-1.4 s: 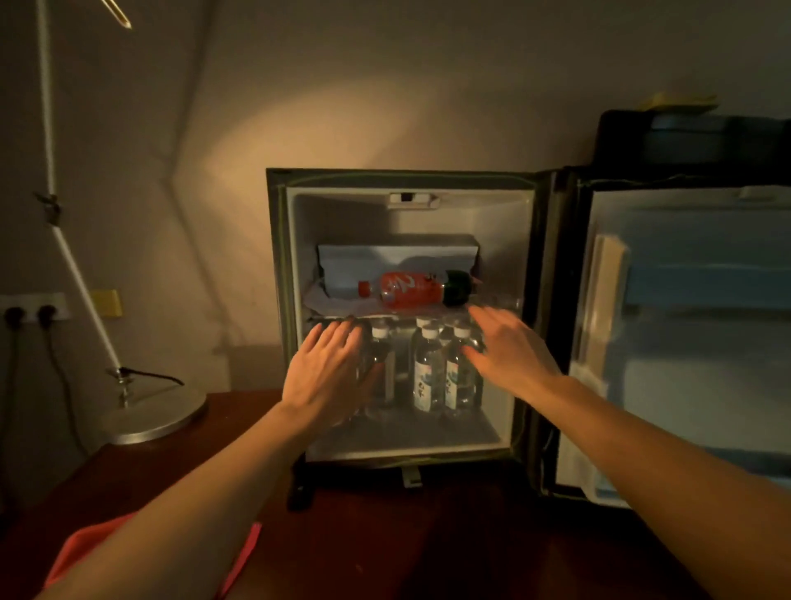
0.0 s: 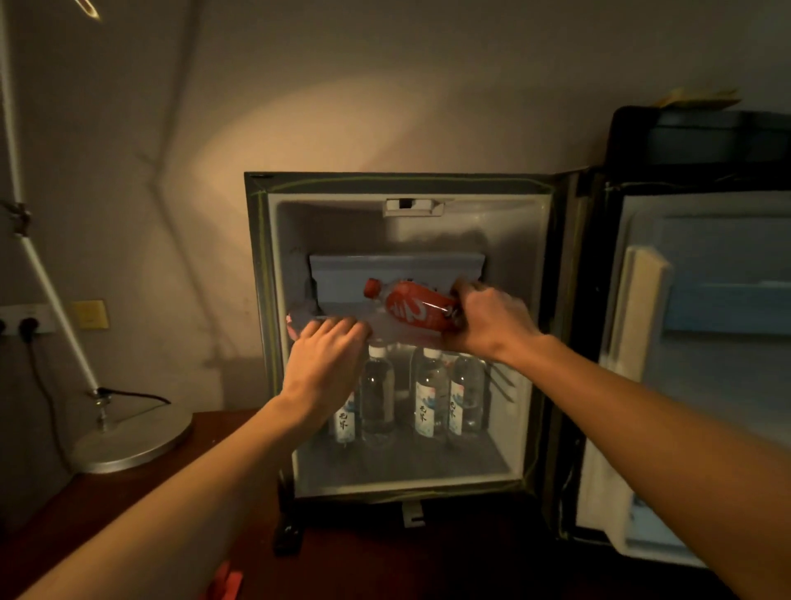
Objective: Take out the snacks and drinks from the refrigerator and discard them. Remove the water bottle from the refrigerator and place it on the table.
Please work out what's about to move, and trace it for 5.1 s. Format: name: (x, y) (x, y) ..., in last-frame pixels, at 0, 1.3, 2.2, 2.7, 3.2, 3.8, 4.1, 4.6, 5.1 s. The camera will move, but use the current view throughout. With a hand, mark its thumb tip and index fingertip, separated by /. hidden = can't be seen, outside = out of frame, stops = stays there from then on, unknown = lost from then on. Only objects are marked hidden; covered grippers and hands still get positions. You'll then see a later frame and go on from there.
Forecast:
red-labeled cola bottle: (420, 307) outside hidden outside outside outside outside hidden hidden
pale pink snack wrapper: (377, 329) outside outside outside outside outside outside hidden hidden
left hand: (363, 351)/(365, 338) outside outside outside outside outside outside outside outside
right hand: (426, 342)/(450, 297) outside unknown

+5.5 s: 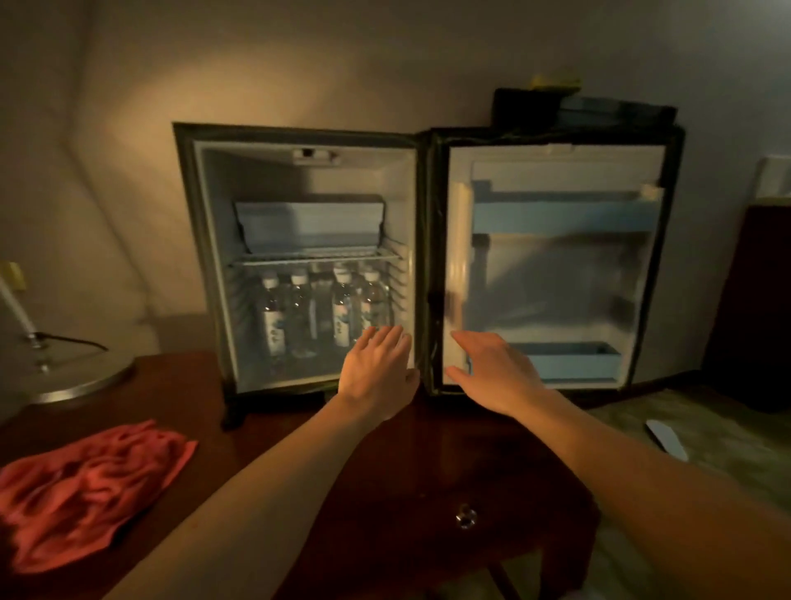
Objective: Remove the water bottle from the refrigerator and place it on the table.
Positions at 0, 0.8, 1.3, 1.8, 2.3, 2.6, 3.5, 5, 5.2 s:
clear water bottle with white cap: (273, 322) (273, 322) (273, 322) (274, 316) (280, 332) (269, 348) outside outside outside
clear water bottle with white cap: (302, 318) (302, 318) (302, 318) (301, 313) (313, 330) (313, 343) (30, 427) outside outside
left hand: (421, 367)/(411, 330) (297, 343)/(285, 315) (289, 323)/(258, 293) (286, 321)/(261, 291) (297, 332)/(271, 299) (289, 348)/(265, 309) outside outside outside
right hand: (444, 363)/(451, 326) (327, 334)/(330, 302) (299, 314)/(308, 281) (283, 304)/(299, 288) (297, 321)/(307, 302) (294, 335)/(308, 312) outside/(11, 387) outside outside

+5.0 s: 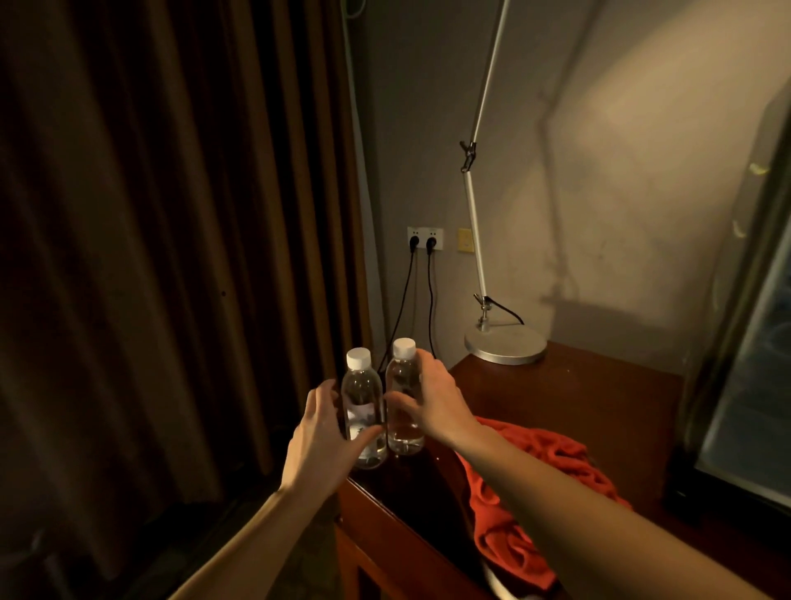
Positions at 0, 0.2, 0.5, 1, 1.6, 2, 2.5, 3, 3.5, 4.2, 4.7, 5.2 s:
clear water bottle with white cap: outside outside outside outside outside outside outside (675, 397) (489, 356) (448, 362) (451, 364) (452, 372)
clear water bottle with white cap: outside outside outside outside outside outside outside (763, 402) (550, 351) (480, 359) stops
left hand: (382, 428)/(337, 380) (389, 424)/(362, 404) (544, 451)/(518, 408) outside outside outside outside (732, 449)/(668, 404) (514, 382)/(482, 351) (469, 374)/(436, 354) (484, 388)/(448, 372) (635, 465)/(583, 400)
right hand: (386, 393)/(406, 355) (405, 401)/(432, 351) (550, 430)/(569, 373) outside outside outside outside (734, 420)/(764, 414) (529, 376)/(559, 350) (470, 380)/(483, 356) (482, 394)/(501, 362) (646, 472)/(653, 402)

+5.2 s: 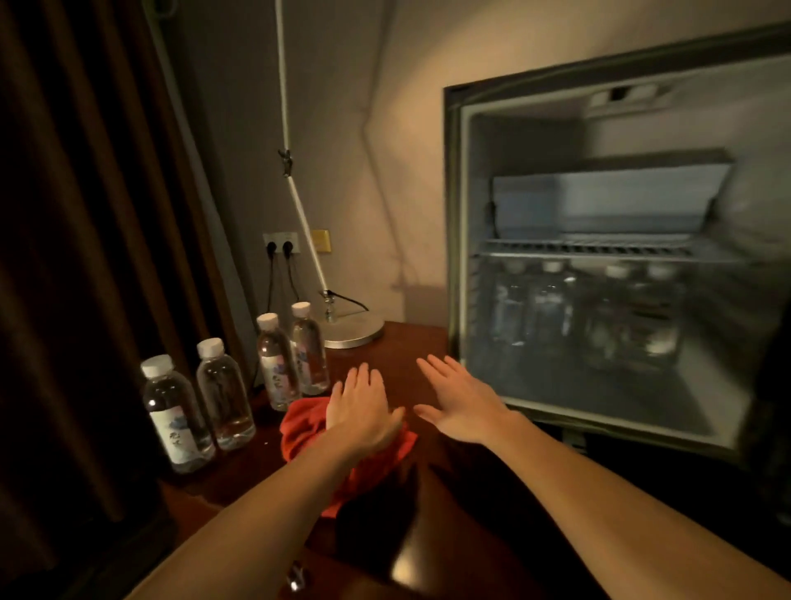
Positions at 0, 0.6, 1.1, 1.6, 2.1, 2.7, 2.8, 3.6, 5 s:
clear water bottle with white cap: (612, 313) (612, 313) (612, 313) (608, 312) (580, 333) (394, 343) (372, 342) (354, 334) (354, 329)
clear water bottle with white cap: (655, 315) (655, 315) (655, 315) (654, 314) (628, 334) (445, 347) (420, 344) (382, 329) (384, 329)
left hand: (405, 402)/(373, 361) (600, 411)/(580, 360) (638, 355)/(602, 314) (624, 334)/(594, 312) (598, 362)/(569, 346) (424, 365)/(391, 352) (398, 363)/(368, 352) (371, 353)/(351, 340) (544, 435)/(520, 397)
right hand: (412, 405)/(419, 351) (621, 406)/(647, 362) (636, 351)/(687, 336) (632, 330)/(657, 324) (601, 354)/(624, 349) (424, 364)/(446, 351) (399, 366)/(424, 348) (370, 343)/(387, 332) (556, 436)/(563, 377)

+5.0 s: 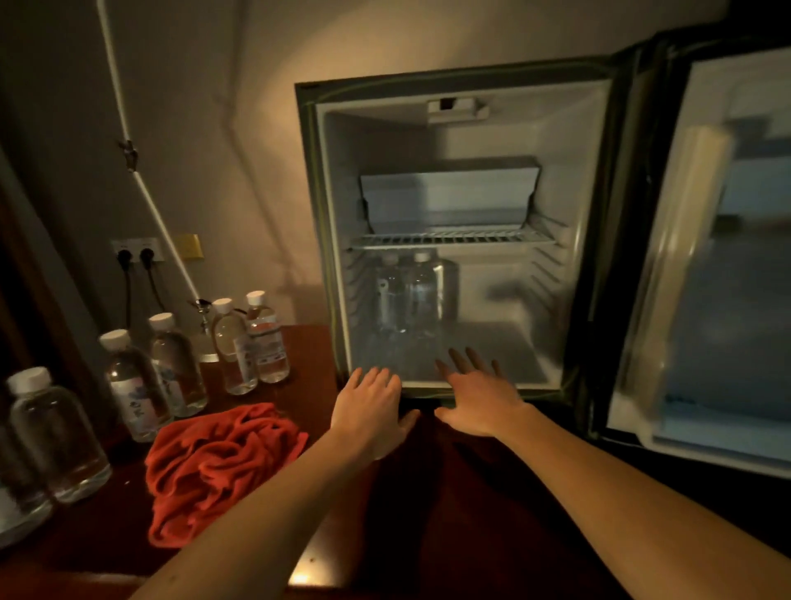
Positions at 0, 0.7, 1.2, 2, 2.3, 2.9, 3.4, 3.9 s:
clear water bottle with white cap: (391, 294) (391, 294) (389, 295) (328, 335) (239, 341) (222, 354) (204, 365) (193, 367)
clear water bottle with white cap: (423, 293) (423, 293) (423, 293) (384, 336) (311, 342) (266, 350) (240, 353) (238, 358)
left hand: (421, 407)/(400, 377) (418, 315)/(378, 304) (410, 307)/(377, 300) (365, 355)/(327, 349) (278, 362)/(236, 350) (249, 370)/(215, 359) (240, 386)/(199, 377) (223, 402)/(198, 401)
right hand: (432, 407)/(435, 353) (430, 324)/(444, 301) (412, 311)/(423, 304) (363, 375)/(376, 344) (291, 383)/(314, 342) (253, 380)/(271, 353) (228, 397)/(248, 363) (252, 397)/(269, 362)

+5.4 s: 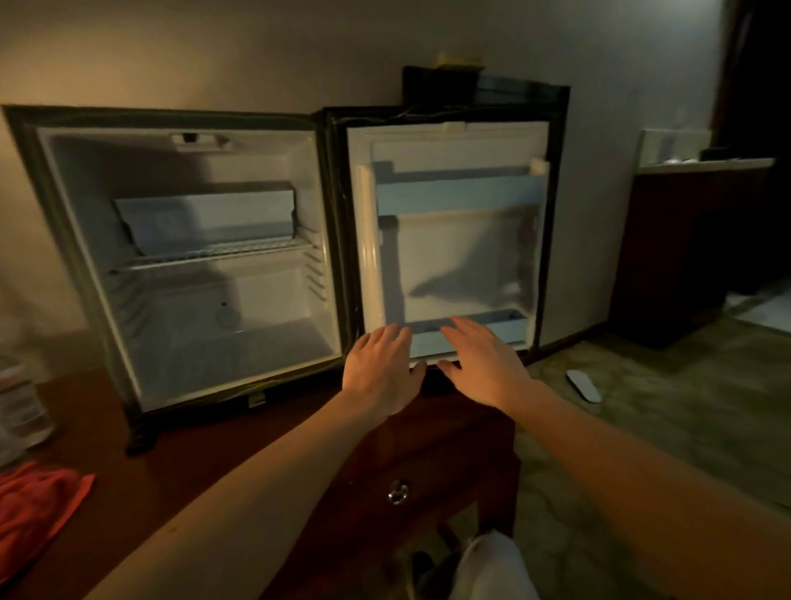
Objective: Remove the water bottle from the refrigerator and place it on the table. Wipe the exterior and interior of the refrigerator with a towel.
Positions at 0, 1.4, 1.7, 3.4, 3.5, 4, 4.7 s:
mini fridge door: (447, 238) (437, 245) (447, 244) (320, 282) (299, 284) (220, 272) (232, 254)
left hand: (427, 357)/(413, 328) (530, 312)/(515, 299) (547, 312)/(535, 301) (520, 406)/(456, 351) (468, 407)/(406, 360) (246, 420)/(211, 402) (187, 402)/(158, 376)
right hand: (436, 357)/(442, 317) (537, 280)/(537, 270) (559, 285)/(555, 271) (433, 351)/(415, 341) (400, 364)/(385, 357) (265, 381)/(263, 335) (207, 385)/(209, 341)

